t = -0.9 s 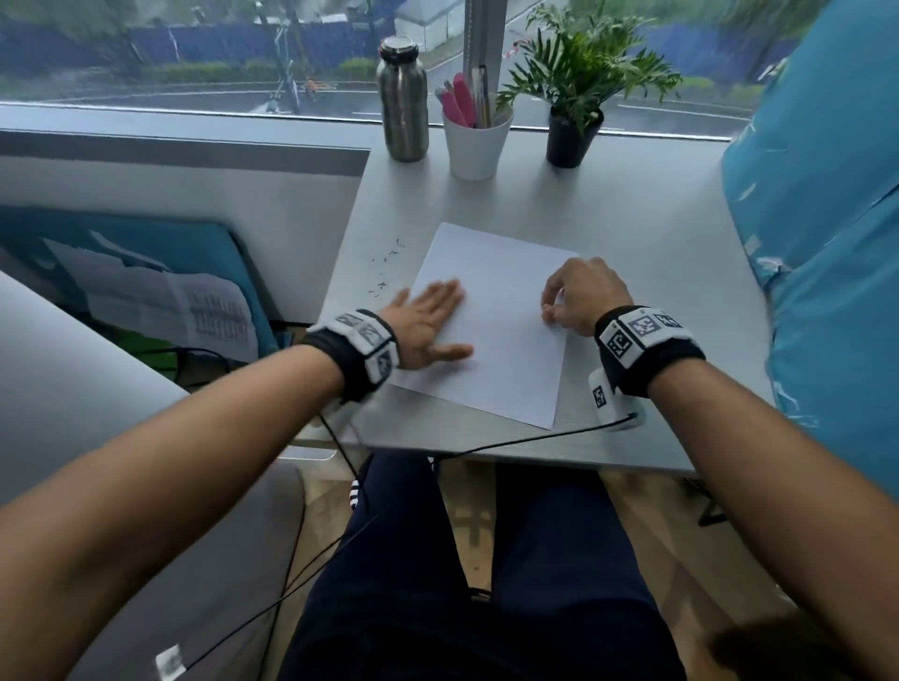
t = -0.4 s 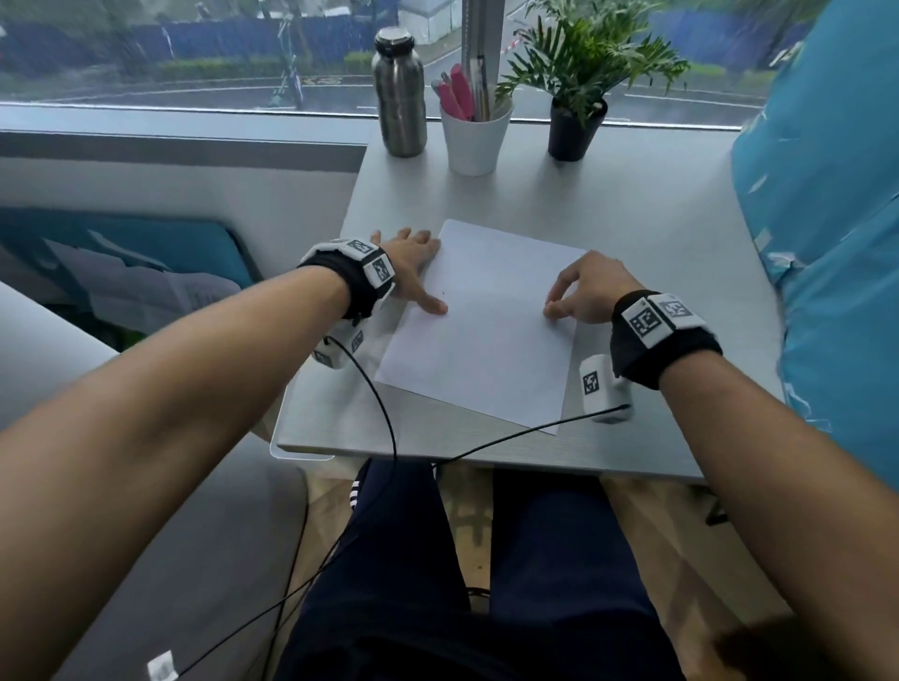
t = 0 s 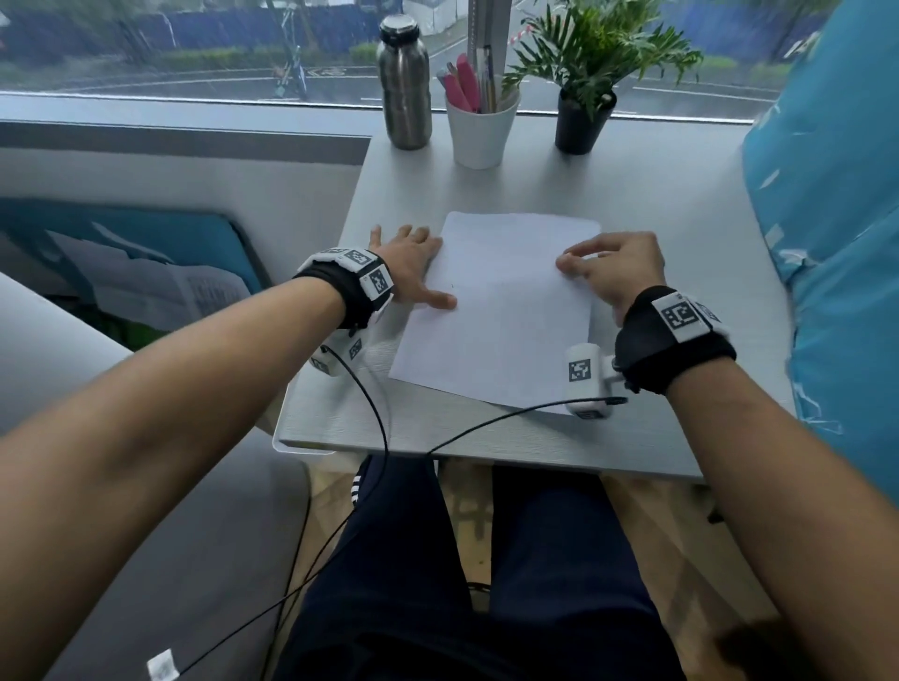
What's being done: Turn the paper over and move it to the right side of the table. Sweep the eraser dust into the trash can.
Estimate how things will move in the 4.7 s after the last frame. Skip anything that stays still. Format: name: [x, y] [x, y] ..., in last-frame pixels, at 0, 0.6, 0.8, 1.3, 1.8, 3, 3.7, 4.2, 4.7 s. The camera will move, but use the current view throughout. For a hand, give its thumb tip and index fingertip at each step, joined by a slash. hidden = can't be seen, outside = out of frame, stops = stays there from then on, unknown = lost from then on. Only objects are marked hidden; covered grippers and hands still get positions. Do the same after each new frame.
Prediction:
white sheet of paper: [503, 306] [513, 136] [537, 127] [662, 178] [632, 281] stops
small white eraser: hidden [578, 141] [616, 132] hidden hidden [652, 341] stops
left hand: [456, 302]/[436, 241] [450, 174]/[430, 145] [443, 163]/[425, 169] [566, 200]/[552, 192] [603, 348]/[607, 281] [455, 327]/[456, 273] [412, 313]/[416, 257] [371, 257]/[378, 257] unknown
right hand: [554, 262]/[564, 256] [572, 139]/[582, 116] [615, 125]/[622, 108] [702, 171]/[699, 168] [652, 340]/[646, 337] [627, 444]/[631, 408] [629, 432]/[631, 404] [624, 430]/[626, 403] unknown

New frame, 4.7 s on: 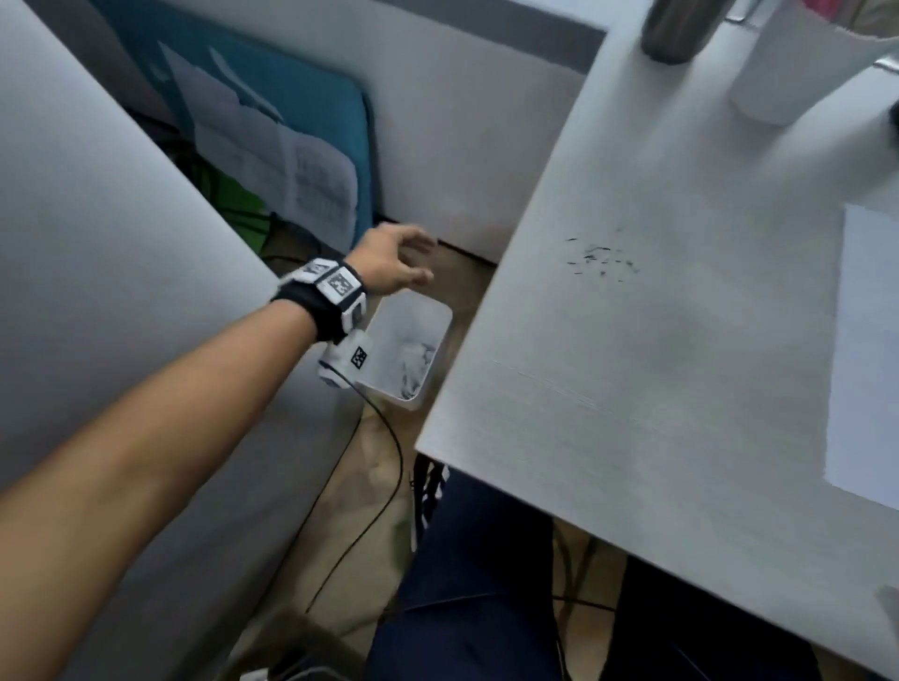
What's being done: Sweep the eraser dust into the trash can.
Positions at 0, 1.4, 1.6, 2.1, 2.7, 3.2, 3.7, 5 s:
white plastic trash can: [403, 347] hidden [441, 261] [419, 305] [422, 301] [437, 263] [442, 258] [426, 304]

